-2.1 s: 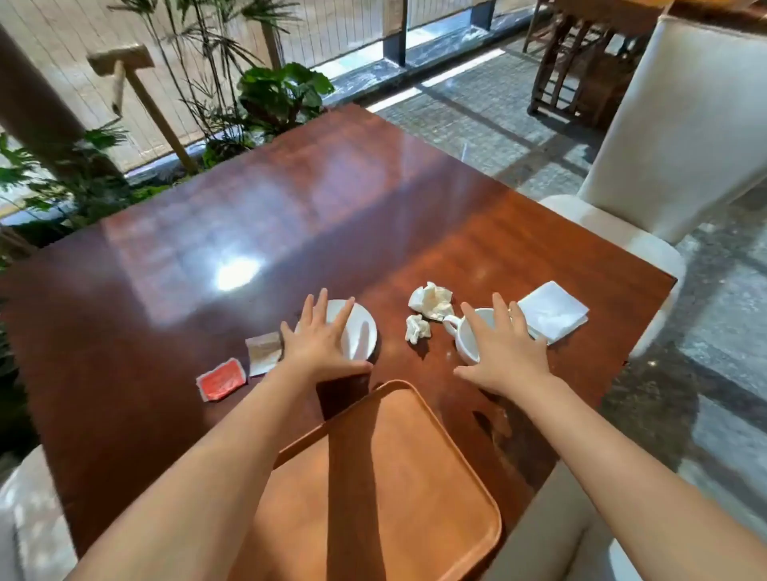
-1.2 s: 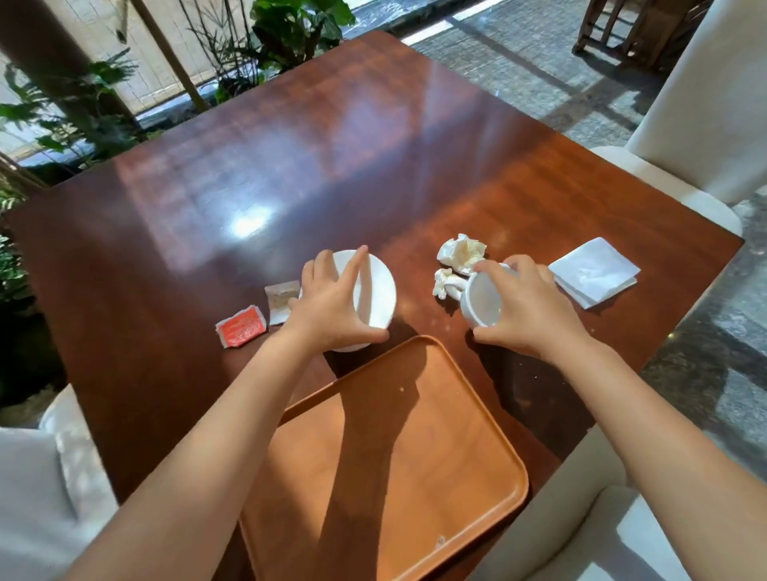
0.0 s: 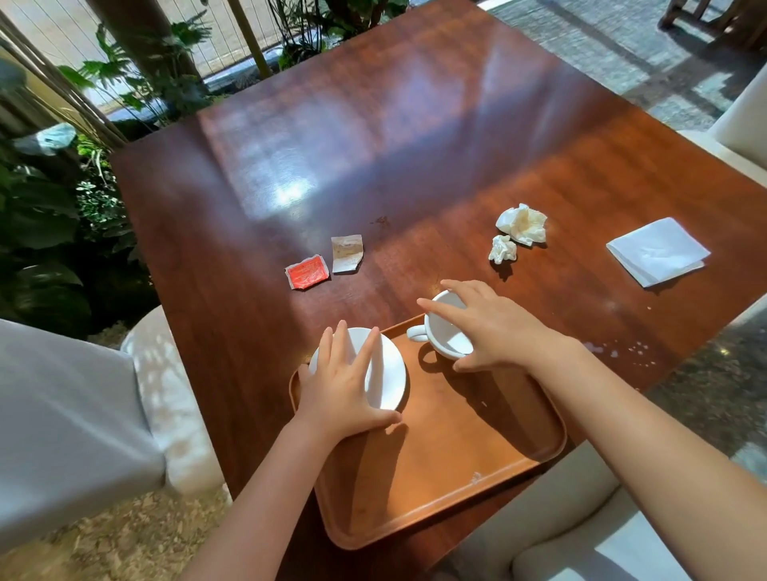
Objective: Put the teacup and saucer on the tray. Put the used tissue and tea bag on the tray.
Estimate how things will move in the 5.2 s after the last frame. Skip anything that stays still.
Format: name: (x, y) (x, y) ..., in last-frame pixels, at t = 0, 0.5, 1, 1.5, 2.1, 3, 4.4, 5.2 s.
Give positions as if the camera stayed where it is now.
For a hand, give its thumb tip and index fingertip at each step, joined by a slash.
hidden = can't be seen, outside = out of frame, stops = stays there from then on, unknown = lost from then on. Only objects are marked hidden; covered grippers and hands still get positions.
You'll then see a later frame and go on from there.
crumpled used tissues: (516, 231) (516, 231) (524, 231) (527, 216) (445, 419) (445, 425) (435, 420) (435, 420)
folded white napkin: (658, 252) (658, 252) (660, 244) (621, 247) (521, 397) (501, 415) (492, 421) (492, 421)
red tea packet: (307, 272) (307, 272) (307, 272) (307, 272) (307, 272) (307, 272) (314, 274) (349, 454)
brownish used tea bag: (346, 253) (346, 253) (346, 253) (346, 253) (346, 253) (346, 253) (346, 265) (383, 437)
left hand: (405, 398)/(375, 321) (499, 254)/(528, 204) (498, 249)/(524, 232) (519, 238)/(527, 223) (449, 454)/(450, 433) (433, 428)/(427, 398) (298, 277)/(303, 277) (344, 475)/(344, 464)
right hand: (448, 363)/(422, 293) (612, 272)/(621, 252) (651, 264)/(639, 251) (635, 267)/(616, 253) (552, 427)/(527, 417) (498, 424)/(497, 405) (351, 265)/(342, 250) (393, 447)/(386, 438)

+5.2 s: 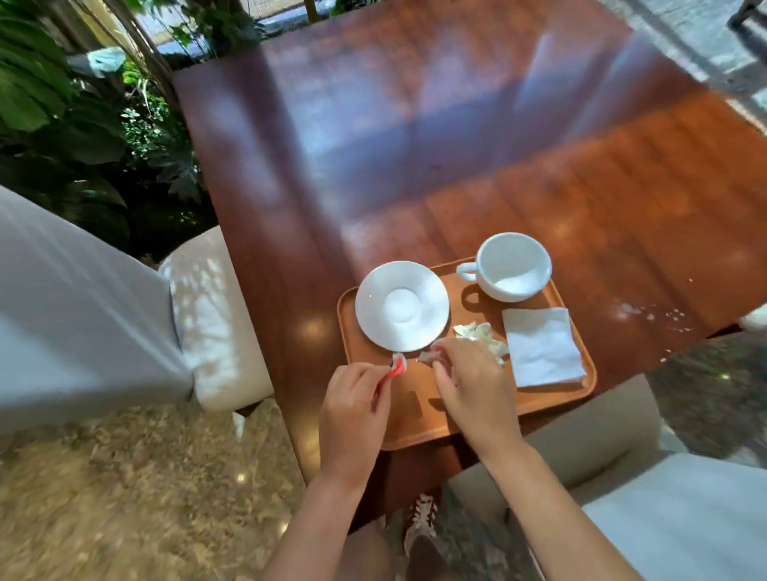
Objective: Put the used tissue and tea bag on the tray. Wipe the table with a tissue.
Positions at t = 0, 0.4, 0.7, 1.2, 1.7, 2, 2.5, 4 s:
white saucer: (403, 305) (403, 305) (403, 305) (395, 274) (377, 223) stops
white teacup: (513, 267) (513, 267) (513, 267) (502, 239) (473, 184) stops
orange tray: (463, 347) (463, 347) (459, 345) (450, 313) (428, 258) stops
crumpled used tissues: (482, 339) (482, 339) (482, 339) (465, 323) (442, 264) stops
folded white napkin: (543, 346) (543, 346) (543, 346) (533, 318) (502, 252) (502, 248) (499, 254) (663, 311)
red tea packet: (395, 367) (406, 390) (393, 387) (383, 349) (368, 289) stops
brownish used tea bag: (428, 357) (434, 372) (438, 376) (427, 340) (408, 280) stops
left hand: (390, 384)/(391, 373) (400, 411)/(400, 375) (428, 455)/(433, 435) (411, 396)/(414, 396) (394, 335)/(396, 334) (450, 353)/(459, 326) (510, 377)/(513, 338) (521, 370)/(519, 330)
right hand: (438, 365)/(434, 354) (442, 400)/(439, 391) (512, 427)/(495, 411) (493, 377)/(482, 376) (473, 322)/(460, 313) (496, 292)/(489, 268) (499, 270)/(489, 251) (647, 323)/(649, 287)

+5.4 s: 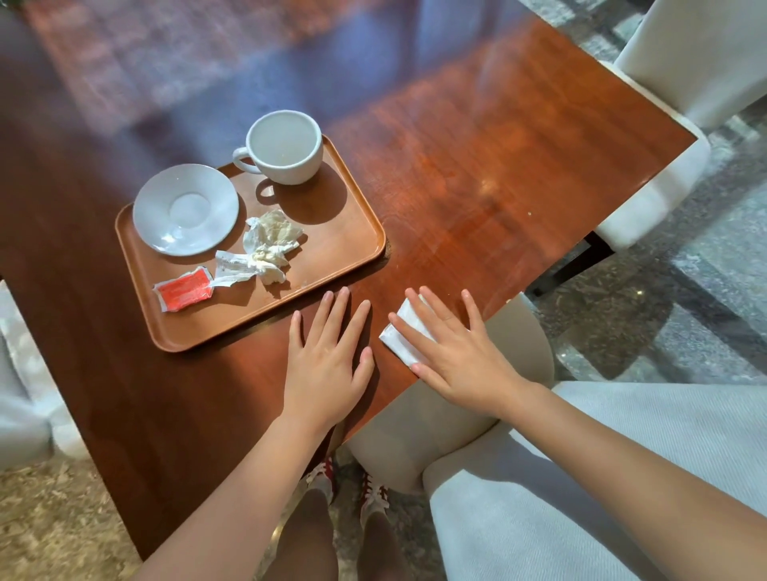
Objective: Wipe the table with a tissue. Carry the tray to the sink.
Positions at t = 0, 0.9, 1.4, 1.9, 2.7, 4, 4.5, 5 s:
white saucer: (186, 210) (186, 210) (186, 210) (186, 210) (186, 210) (115, 210) outside hidden
white teacup: (285, 146) (285, 146) (285, 146) (285, 146) (285, 146) (227, 133) outside hidden
orange tray: (249, 242) (249, 242) (249, 242) (249, 242) (258, 238) (201, 242) outside hidden
crumpled used tissues: (271, 244) (271, 244) (271, 244) (271, 244) (271, 244) (212, 251) outside hidden
folded white napkin: (411, 333) (397, 390) (370, 296) (326, 228) (341, 228) (294, 231) (48, 218) hidden
red tea packet: (183, 290) (183, 290) (183, 290) (183, 290) (183, 290) (108, 306) outside hidden
brownish used tea bag: (232, 268) (232, 268) (232, 268) (232, 268) (232, 268) (160, 280) outside hidden
left hand: (366, 343)/(362, 297) (339, 362)/(338, 318) (308, 379)/(310, 333) (302, 381)/(302, 333) (138, 284)/(114, 264) (45, 295)/(39, 270) outside unknown
right hand: (411, 360)/(394, 311) (418, 399)/(396, 395) (378, 304)/(365, 284) (334, 233)/(321, 215) (355, 188)/(358, 174) (313, 189)/(290, 169) (100, 139)/(9, 115) unknown

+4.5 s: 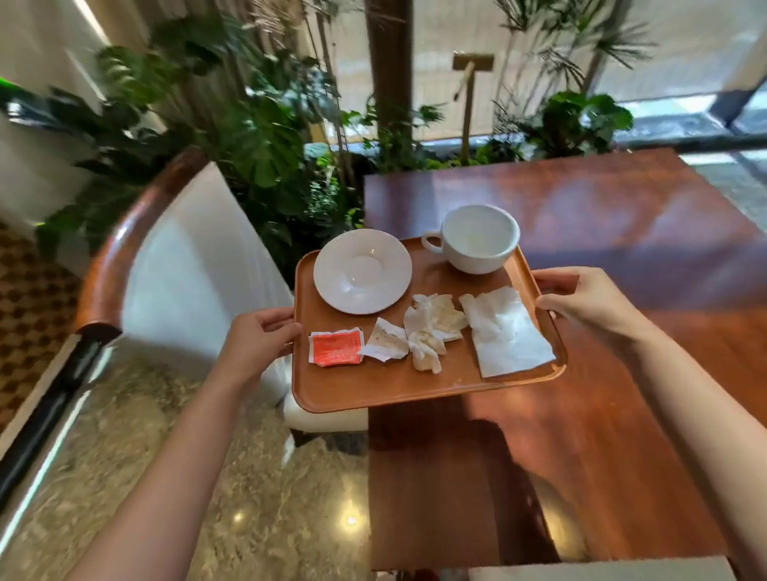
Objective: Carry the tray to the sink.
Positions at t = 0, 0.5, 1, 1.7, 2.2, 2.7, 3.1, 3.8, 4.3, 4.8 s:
white saucer: (363, 271) (67, 298) outside outside outside outside outside outside outside outside
white teacup: (479, 238) (220, 204) outside outside outside outside outside outside outside outside
orange tray: (425, 321) (190, 333) outside outside outside outside outside outside outside outside
crumpled used tissues: (431, 328) (208, 330) outside outside outside outside outside outside outside outside
folded white napkin: (506, 331) (298, 305) outside outside outside outside outside outside outside outside
red tea packet: (336, 347) (53, 411) outside outside outside outside outside outside outside outside
brownish used tea bag: (386, 340) (129, 371) outside outside outside outside outside outside outside outside
left hand: (299, 326)/(304, 311) outside outside outside outside outside outside outside outside outside
right hand: (544, 306)/(516, 283) (323, 258)/(284, 252) outside outside outside outside outside outside outside outside

